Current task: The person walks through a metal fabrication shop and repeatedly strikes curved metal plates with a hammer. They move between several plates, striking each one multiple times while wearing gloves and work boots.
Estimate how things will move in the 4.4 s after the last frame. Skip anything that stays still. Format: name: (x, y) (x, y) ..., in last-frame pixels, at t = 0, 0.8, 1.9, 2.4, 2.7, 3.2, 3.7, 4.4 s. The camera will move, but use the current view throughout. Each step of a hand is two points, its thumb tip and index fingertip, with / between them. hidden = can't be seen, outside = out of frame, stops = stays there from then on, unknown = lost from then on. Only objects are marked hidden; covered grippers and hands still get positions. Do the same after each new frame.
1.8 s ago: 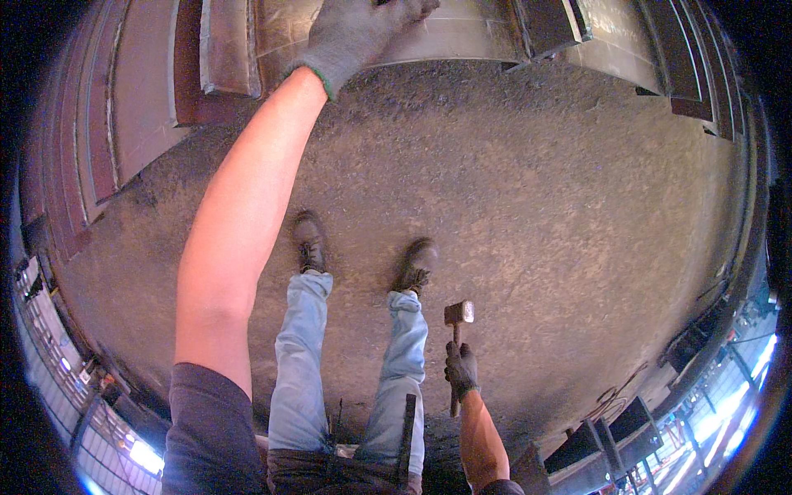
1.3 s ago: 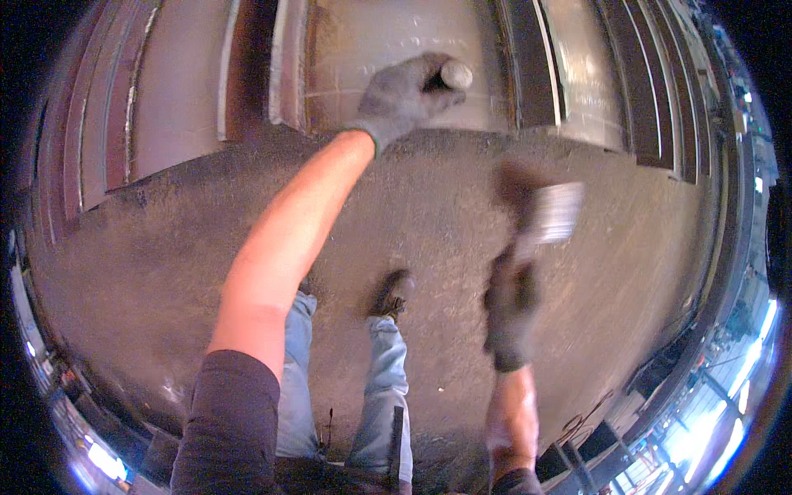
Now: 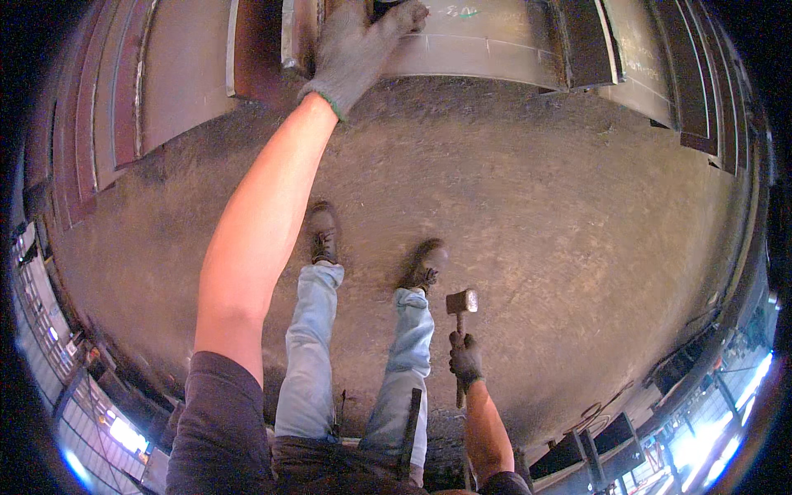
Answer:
short-handled steel hammer: (460, 325) (457, 325) (615, 50) (479, 349) (479, 391) (508, 306) (519, 316) (522, 345)
round-headed steel punch: (386, 4) hidden (447, 26) (366, 1) (356, 0) (361, 1) (502, 9) (637, 163)
left hand: (420, 4)/outside (430, 11)/(419, 2) (459, 41)/(446, 14) (403, 5)/(401, 8) (386, 7)/(386, 11) (386, 10)/(381, 10) (509, 14)/outside (649, 177)/(638, 159)
right hand: (451, 333)/(456, 343) (447, 333)/(452, 343) (537, 102)/(546, 112) (474, 353)/(472, 366) (468, 395)/(469, 403) (497, 317)/(498, 329) (511, 321)/(508, 333) (516, 348)/(513, 356)

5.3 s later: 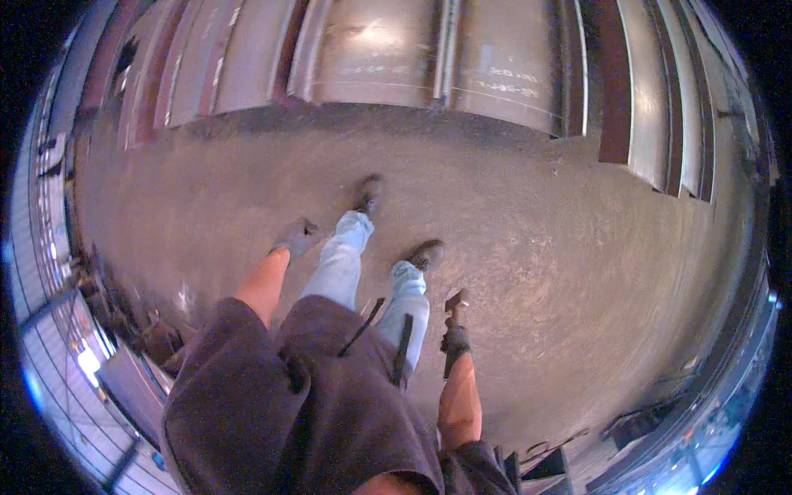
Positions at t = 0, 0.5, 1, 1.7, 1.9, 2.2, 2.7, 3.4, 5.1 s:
short-handled steel hammer: (454, 318) (477, 308) (471, 323) (472, 279) (472, 262) (473, 251) (462, 265) (448, 283) (449, 267)
round-headed steel punch: (309, 229) (293, 230) (285, 272) (276, 178) (275, 208) (279, 254) (274, 206) (273, 211) (280, 207)
left hand: (317, 234)/(308, 227) (302, 236)/(293, 230) (296, 276)/(290, 270) (283, 179)/(282, 175) (282, 209)/(281, 208) (286, 254)/(285, 252) (276, 211)/(275, 208) (280, 216)/(280, 212) (290, 209)/(288, 205)
right hand: (443, 314)/(442, 324) (466, 311)/(468, 323) (466, 325)/(468, 333) (450, 289)/(453, 299) (450, 283)/(453, 294) (454, 279)/(456, 291) (451, 272)/(452, 283) (440, 289)/(438, 292) (442, 268)/(450, 286)

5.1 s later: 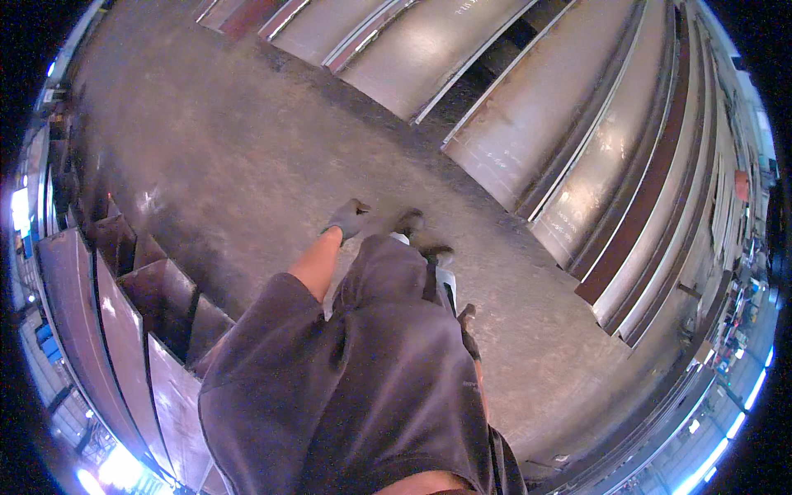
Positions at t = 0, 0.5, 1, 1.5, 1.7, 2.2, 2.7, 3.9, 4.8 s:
short-handled steel hammer: (465, 322) (475, 309) (463, 323) (443, 333) (452, 324) (485, 293) (466, 319) (443, 315) (425, 320)
round-headed steel punch: (361, 208) (341, 218) (356, 211) (387, 193) (372, 197) (349, 216) (362, 205) (430, 204) (487, 197)
left hand: (373, 218)/(366, 210) (346, 223)/(337, 221) (363, 220)/(357, 207) (393, 202)/(388, 189) (379, 206)/(370, 191) (354, 225)/(346, 216) (372, 213)/(361, 205) (440, 208)/(437, 215) (492, 208)/(490, 197)
right hand: (461, 320)/(459, 334) (469, 305)/(466, 318) (459, 323)/(449, 335) (441, 330)/(433, 339) (452, 323)/(445, 332) (481, 294)/(476, 305) (461, 325)/(455, 337) (438, 316)/(433, 327) (418, 320)/(417, 329)

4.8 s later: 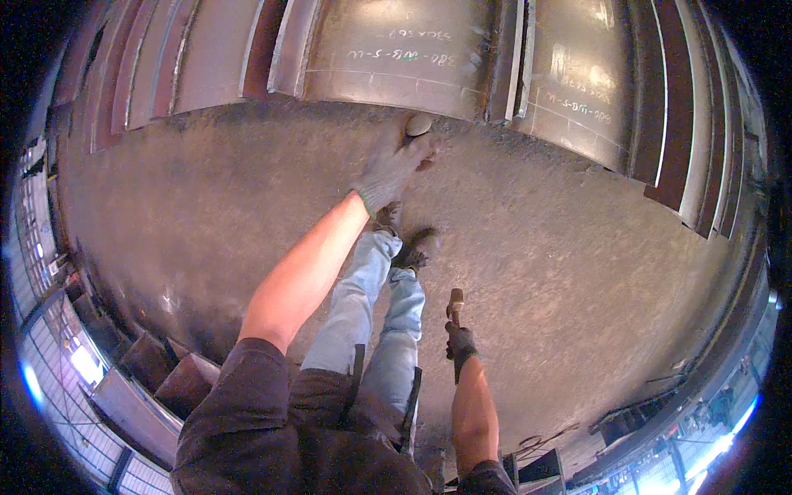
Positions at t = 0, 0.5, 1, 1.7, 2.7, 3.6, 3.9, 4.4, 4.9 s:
short-handled steel hammer: (455, 318) (449, 294) (447, 300) (450, 296) (463, 282) (462, 318) (460, 305) (463, 314) (461, 322)
round-headed steel punch: (417, 126) (438, 50) (446, 83) (456, 129) (458, 155) (524, 157) (564, 171) (608, 119) hidden
left hand: (434, 138)/(427, 122) (459, 55)/(453, 47) (459, 54)/(456, 46) (463, 143)/(454, 116) (454, 170)/(453, 143) (524, 167)/(525, 147) (563, 180)/(568, 161) (618, 140)/(609, 127) (623, 127)/(616, 105)
right hand: (445, 322)/(450, 333) (441, 299)/(442, 309) (438, 304)/(440, 314) (442, 302)/(444, 311) (453, 284)/(452, 295) (452, 321)/(452, 331) (450, 309)/(448, 317) (454, 317)/(452, 324) (452, 324)/(448, 334)

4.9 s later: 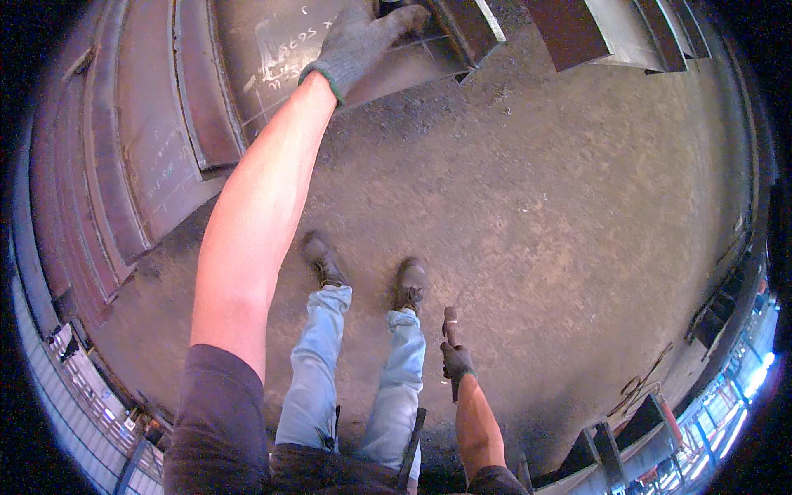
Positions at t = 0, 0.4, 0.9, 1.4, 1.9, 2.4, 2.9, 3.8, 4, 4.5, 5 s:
short-handled steel hammer: (452, 337) (442, 326) (444, 326) (450, 324) hidden (475, 279) (447, 358) (443, 345) (443, 347) (641, 94) (464, 242)
round-headed steel punch: hidden hidden hidden (416, 6) (426, 26) outside (328, 18) hidden hidden (371, 36) (322, 29)
left hand: (421, 11)/outside (429, 15)/outside (428, 17)/outside (442, 21)/outside (437, 48)/(420, 15) (400, 1)/outside (348, 28)/(346, 17) (364, 31)/(355, 15) (369, 34)/(356, 17) (385, 57)/(372, 29) (343, 40)/(335, 24)
right hand: (441, 343)/(444, 354) (432, 334)/(436, 341) (434, 332)/(438, 340) (439, 334)/(444, 341) (659, 99)/(629, 65) (457, 299)/(460, 316) (438, 370)/(445, 381) (436, 358)/(440, 368) (436, 359)/(440, 369) (529, 182)/(503, 175) (444, 266)/(454, 285)

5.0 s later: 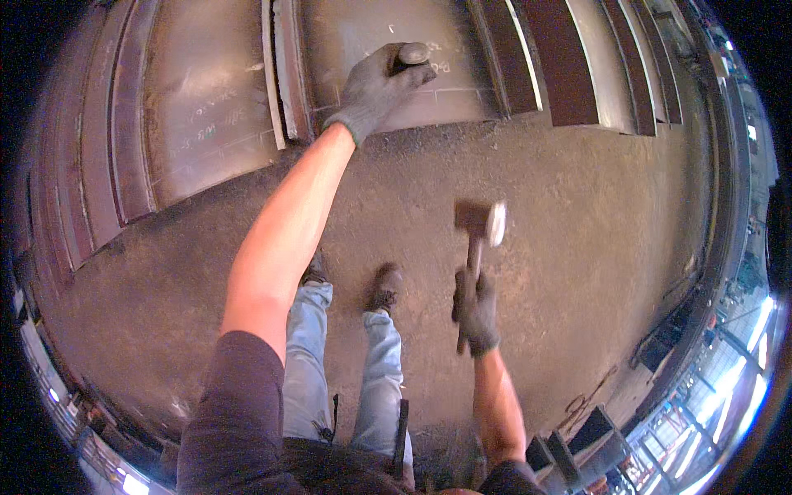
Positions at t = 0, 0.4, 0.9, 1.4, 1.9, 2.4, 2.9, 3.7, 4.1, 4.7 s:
short-handled steel hammer: (475, 251) (431, 346) (431, 342) (426, 338) (426, 340) (426, 329) (718, 181) (458, 368) (471, 337) (537, 276)
round-headed steel punch: (411, 56) (379, 54) (371, 64) (368, 67) (372, 67) (377, 65) (407, 83) (325, 176) (337, 159) (302, 128)
left hand: (430, 73)/(419, 55) (403, 69)/(392, 60) (395, 68)/(384, 63) (393, 72)/(370, 55) (396, 72)/(386, 63) (398, 77)/(382, 60) (419, 103)/(407, 76) (345, 194)/(333, 187) (348, 160)/(336, 154) (319, 116)/(299, 120)
right hand: (459, 268)/(461, 286) (424, 354)/(426, 367) (425, 351)/(427, 363) (421, 346)/(423, 359) (420, 351)/(424, 363) (419, 340)/(423, 352) (572, 172)/(538, 169) (450, 374)/(449, 386) (466, 350)/(471, 363) (539, 287)/(545, 300)

